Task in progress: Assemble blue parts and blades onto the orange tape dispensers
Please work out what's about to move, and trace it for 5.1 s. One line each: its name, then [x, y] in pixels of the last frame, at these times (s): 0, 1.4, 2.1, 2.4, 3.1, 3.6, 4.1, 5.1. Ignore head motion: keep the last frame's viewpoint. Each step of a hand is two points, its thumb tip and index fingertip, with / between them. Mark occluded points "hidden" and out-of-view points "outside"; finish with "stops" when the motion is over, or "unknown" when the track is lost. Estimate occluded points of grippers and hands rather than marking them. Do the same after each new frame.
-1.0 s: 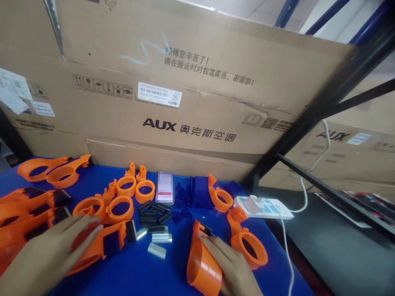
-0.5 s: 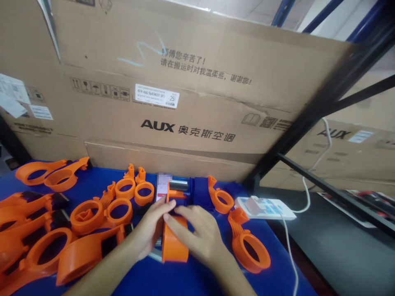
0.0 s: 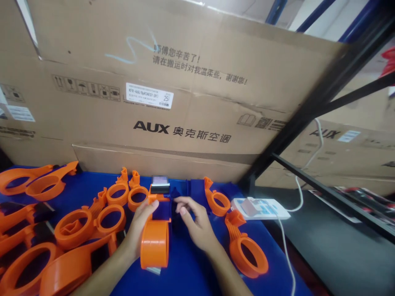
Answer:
orange tape dispenser: hidden [154, 243] [161, 247] [162, 247] [169, 251] [167, 254] [167, 250] [168, 256]
blue plastic plate: hidden [190, 207] [201, 196] [200, 193] [204, 196] stops
black blade cover: hidden [156, 194] [165, 198] [165, 199] [169, 205] [166, 209] [161, 206] [163, 211]
small blue triangular piece: hidden [166, 196] hidden hidden [177, 212] [175, 214] [170, 206] [174, 211]
right hand: [181, 209]/[178, 199] [193, 202]/[192, 190] [201, 196]/[203, 187] [198, 198]/[200, 189] [178, 217]/[177, 199] [177, 219]/[175, 199] [174, 220]/[171, 197] [182, 219]/[175, 201]

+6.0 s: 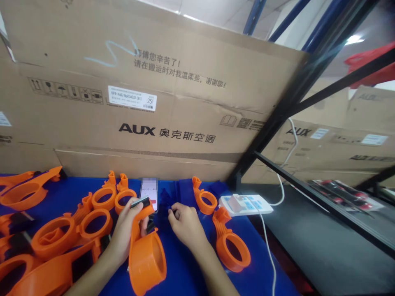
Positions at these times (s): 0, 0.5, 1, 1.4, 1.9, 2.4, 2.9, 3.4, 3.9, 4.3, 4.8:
orange tape dispenser: [146, 249] [149, 259] [126, 238] [123, 231] [139, 243] [149, 263] [119, 238] [132, 242] [150, 227] [155, 218] [60, 189]
black blade cover: [141, 203] [149, 212] [171, 198] [158, 231] hidden hidden hidden hidden hidden hidden hidden
silver metal blade: hidden hidden [127, 189] [120, 191] [134, 195] [159, 216] hidden hidden hidden hidden hidden
left hand: [144, 202]/[142, 211] [152, 210]/[153, 214] [125, 192]/[130, 196] [117, 191]/[122, 193] [136, 196]/[138, 207] [162, 220]/[161, 227] [114, 191]/[118, 203] [130, 194]/[133, 217] [135, 199]/[143, 201] [161, 225]/[152, 200] [49, 192]/[41, 197]
right hand: [170, 208]/[169, 215] [160, 222]/[157, 203] [176, 204]/[175, 197] [154, 238]/[153, 230] [158, 228]/[154, 222] [161, 214]/[162, 216] [170, 217]/[172, 218] [153, 239]/[155, 238] [155, 250]/[154, 203] [148, 255]/[157, 203] [173, 222]/[171, 200]

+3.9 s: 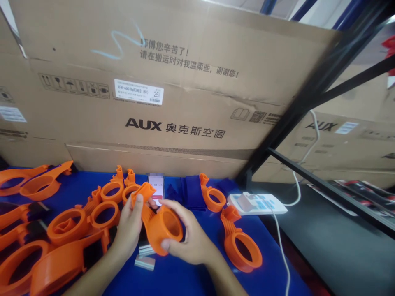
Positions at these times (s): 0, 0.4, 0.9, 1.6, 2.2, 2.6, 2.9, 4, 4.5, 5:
orange tape dispenser: [158, 222] [163, 213] [72, 182] [75, 194] stops
orange tape dispenser: [69, 261] [69, 261] [69, 261] [69, 261] [93, 254] [152, 217] [162, 235] [157, 242] [156, 246] [137, 245]
blue plastic plate: hidden [92, 254] [92, 254] hidden hidden hidden [169, 211] [161, 218] [162, 217] [158, 218]
black blade cover: hidden [113, 239] [113, 239] [113, 239] [135, 223] [172, 184] [174, 189] [159, 196] [156, 195] [147, 190]
small blue triangular piece: hidden hidden hidden hidden hidden [176, 195] hidden hidden hidden [155, 195]
left hand: [143, 194]/[150, 196] [169, 221]/[159, 196] [62, 185]/[55, 189] [87, 241]/[87, 225] [98, 263]/[104, 226] [158, 217]/[158, 196] [164, 198]/[165, 192] [161, 201]/[165, 196] [158, 201]/[163, 197] [144, 194]/[157, 198]
right hand: [163, 246]/[162, 199] [156, 250]/[165, 199] [182, 218]/[179, 196] [176, 217]/[170, 210] [171, 223]/[164, 214] [171, 210]/[167, 205] [175, 202]/[168, 203] [169, 207]/[166, 219] [169, 208]/[166, 219] [165, 210]/[168, 221]

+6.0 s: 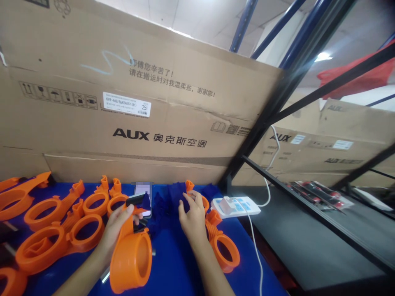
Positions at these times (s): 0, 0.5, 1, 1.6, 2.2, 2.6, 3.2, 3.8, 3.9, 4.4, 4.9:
orange tape dispenser: [130, 251] [129, 248] [127, 246] [126, 243] [137, 247] [145, 254] [144, 256] [145, 254] [148, 254] [144, 260] [139, 257]
black blade cover: [136, 200] [133, 198] [131, 195] [128, 195] [141, 201] [148, 209] [146, 213] [142, 212] [143, 212] [143, 215] [140, 210]
small blue triangular piece: [146, 202] [143, 200] [141, 198] [139, 195] [150, 207] [157, 215] [155, 219] [151, 213] [152, 213] [155, 220] [167, 211]
left hand: [133, 205]/[137, 212] [131, 203]/[131, 209] [128, 201]/[129, 207] [127, 199]/[128, 206] [141, 206]/[142, 210] [150, 216]/[150, 216] [148, 212]/[149, 221] [149, 209]/[150, 206] [151, 210]/[152, 206] [152, 214]/[153, 212] [146, 209]/[149, 206]
right hand: [183, 200]/[182, 193] [167, 212]/[164, 199] [169, 206]/[164, 202] [169, 203]/[164, 201] [164, 211]/[161, 198] [157, 220]/[158, 199] [156, 224]/[156, 201] [156, 225]/[153, 202] [156, 226]/[153, 202] [159, 224]/[153, 210] [168, 211]/[163, 215]

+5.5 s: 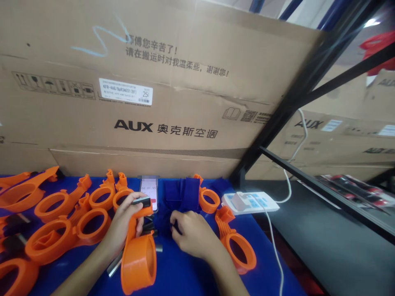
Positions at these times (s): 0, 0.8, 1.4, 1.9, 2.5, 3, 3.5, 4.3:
orange tape dispenser: [138, 252] [129, 243] [121, 236] [130, 250] [140, 266] [115, 231] [110, 234] [142, 219]
black blade cover: [142, 202] [160, 229] [150, 229] hidden hidden hidden hidden hidden
silver metal blade: hidden hidden [124, 186] [141, 198] [155, 213] [167, 237] [133, 268] hidden
right hand: [176, 227]/[173, 225] [167, 230]/[163, 225] [149, 240]/[144, 219] [162, 215]/[157, 203] [161, 213]/[164, 217] [170, 228]/[172, 233] [130, 261]/[131, 263] [144, 250]/[152, 210]

